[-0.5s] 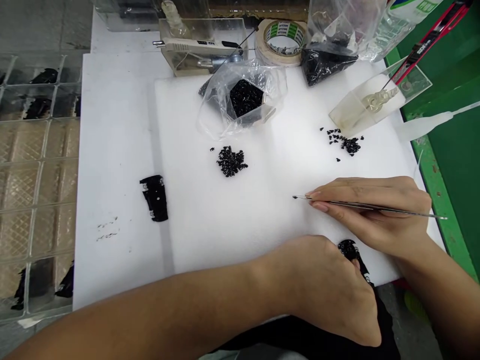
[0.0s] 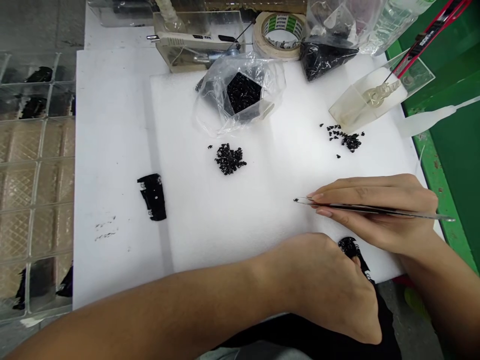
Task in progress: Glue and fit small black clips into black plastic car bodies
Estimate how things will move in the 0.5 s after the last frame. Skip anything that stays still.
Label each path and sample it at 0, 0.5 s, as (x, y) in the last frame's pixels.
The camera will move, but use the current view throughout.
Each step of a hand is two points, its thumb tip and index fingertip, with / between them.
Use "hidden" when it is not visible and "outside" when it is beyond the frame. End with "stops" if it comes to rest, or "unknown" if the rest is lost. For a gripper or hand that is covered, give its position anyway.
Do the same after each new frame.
metal tweezers: (375, 210) (425, 198)
left hand: (356, 281)/(334, 289) (326, 230)/(324, 221)
right hand: (322, 210)/(315, 202) (357, 200)/(356, 196)

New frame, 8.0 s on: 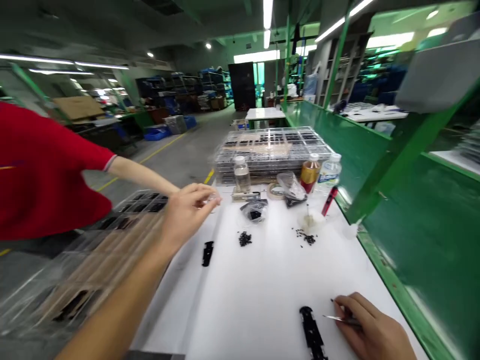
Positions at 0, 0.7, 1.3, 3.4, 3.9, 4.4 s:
metal tweezers: (343, 320) (351, 322) (361, 319) (344, 316) (351, 303) (349, 326)
small clear glass vial: (214, 200) (290, 199) (296, 205) hidden hidden hidden
left hand: (225, 197)/(225, 198) (297, 204)/(291, 198) (310, 329)/(319, 319) (308, 359)/(323, 332) (309, 357)/(320, 326) (309, 357)/(321, 326)
right hand: (344, 321)/(341, 309) (348, 312)/(344, 312) (354, 304)/(350, 303) (343, 322)/(331, 304) (351, 313)/(344, 300) (337, 338)/(330, 304)

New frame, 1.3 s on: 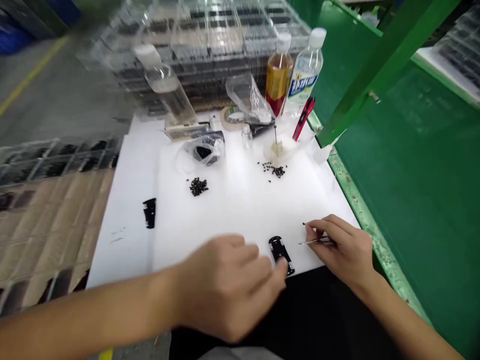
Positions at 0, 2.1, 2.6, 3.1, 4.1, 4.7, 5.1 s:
metal tweezers: (319, 241) (306, 251) (313, 236) (310, 257) (306, 265) (306, 274) (307, 275)
left hand: (271, 277)/(281, 265) (271, 286)/(285, 261) (272, 284)/(282, 258) (272, 284)/(283, 257) (271, 286)/(283, 257) (273, 289)/(281, 263) (274, 291)/(281, 262)
right hand: (313, 230)/(310, 230) (304, 255)/(293, 241) (313, 245)/(306, 234) (297, 264)/(292, 241) (293, 264)/(282, 247) (297, 273)/(280, 253) (297, 272)/(280, 253)

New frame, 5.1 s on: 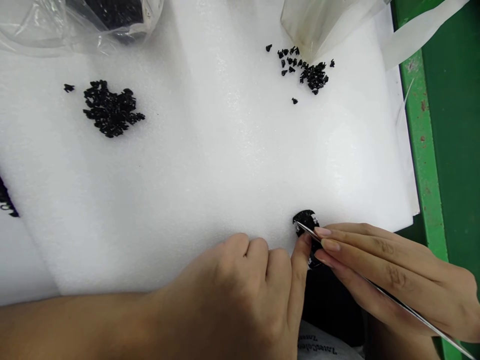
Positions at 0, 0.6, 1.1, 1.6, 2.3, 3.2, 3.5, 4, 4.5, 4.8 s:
metal tweezers: (383, 290) (409, 200) (392, 212) (390, 209) (386, 255) (386, 267) (389, 266) (396, 256) (394, 265) (398, 271)
small black clip: hidden hidden hidden hidden (292, 213) (290, 210) (290, 210) (290, 210) (293, 206) (302, 212)
left hand: (293, 283)/(306, 246) (285, 272)/(313, 241) (294, 280)/(315, 243) (291, 278)/(314, 242) (295, 282)/(310, 244) (297, 280)/(310, 245) (297, 281)/(309, 244) (297, 287)/(313, 246) (293, 283)/(312, 247) (296, 282)/(309, 246)
right hand: (334, 260)/(323, 248) (356, 219)/(351, 192) (345, 216)/(332, 220) (344, 218)/(333, 219) (332, 243)/(321, 231) (334, 242)/(327, 232) (333, 237)/(323, 227) (333, 231)/(332, 224) (328, 230)/(324, 222) (336, 241)/(334, 237)

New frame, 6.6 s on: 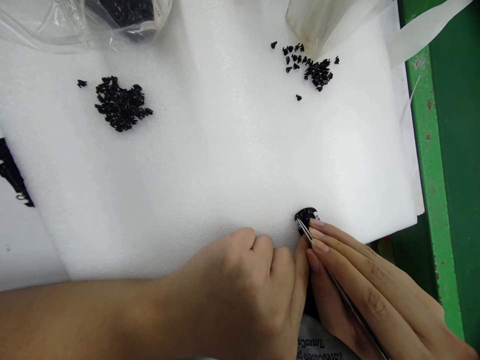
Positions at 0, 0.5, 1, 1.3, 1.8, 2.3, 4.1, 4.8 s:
metal tweezers: hidden (390, 286) (382, 292) (364, 294) (371, 293) (360, 294) (351, 292) (391, 249)
left hand: (292, 281)/(299, 256) (296, 279)/(314, 243) (295, 276)/(310, 245) (295, 277)/(305, 249) (296, 276)/(306, 248) (296, 277)/(303, 250) (295, 280)/(310, 248) (292, 281)/(317, 243)

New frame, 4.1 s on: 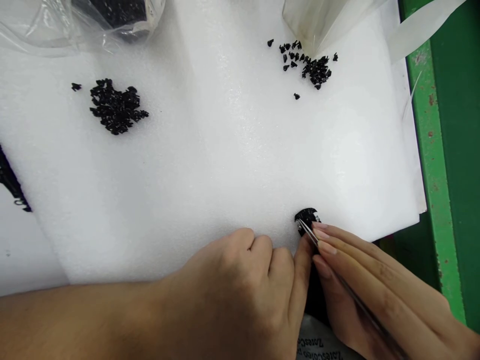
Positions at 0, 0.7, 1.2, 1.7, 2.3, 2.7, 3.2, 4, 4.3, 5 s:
metal tweezers: (353, 294) (393, 250) (393, 252) (395, 254) (309, 182) (259, 156) stops
left hand: (296, 281)/(310, 249) (292, 282)/(318, 243) (291, 281)/(316, 242) (294, 284)/(318, 243) (294, 280)/(308, 244) (289, 260)/(304, 235) (295, 270)/(307, 237) (295, 274)/(312, 240) (293, 274)/(313, 240) (292, 270)/(310, 237)
right hand: (340, 278)/(323, 253) (337, 227)/(331, 227) (337, 231)/(334, 228) (338, 232)/(335, 230) (250, 186)/(231, 187) unknown

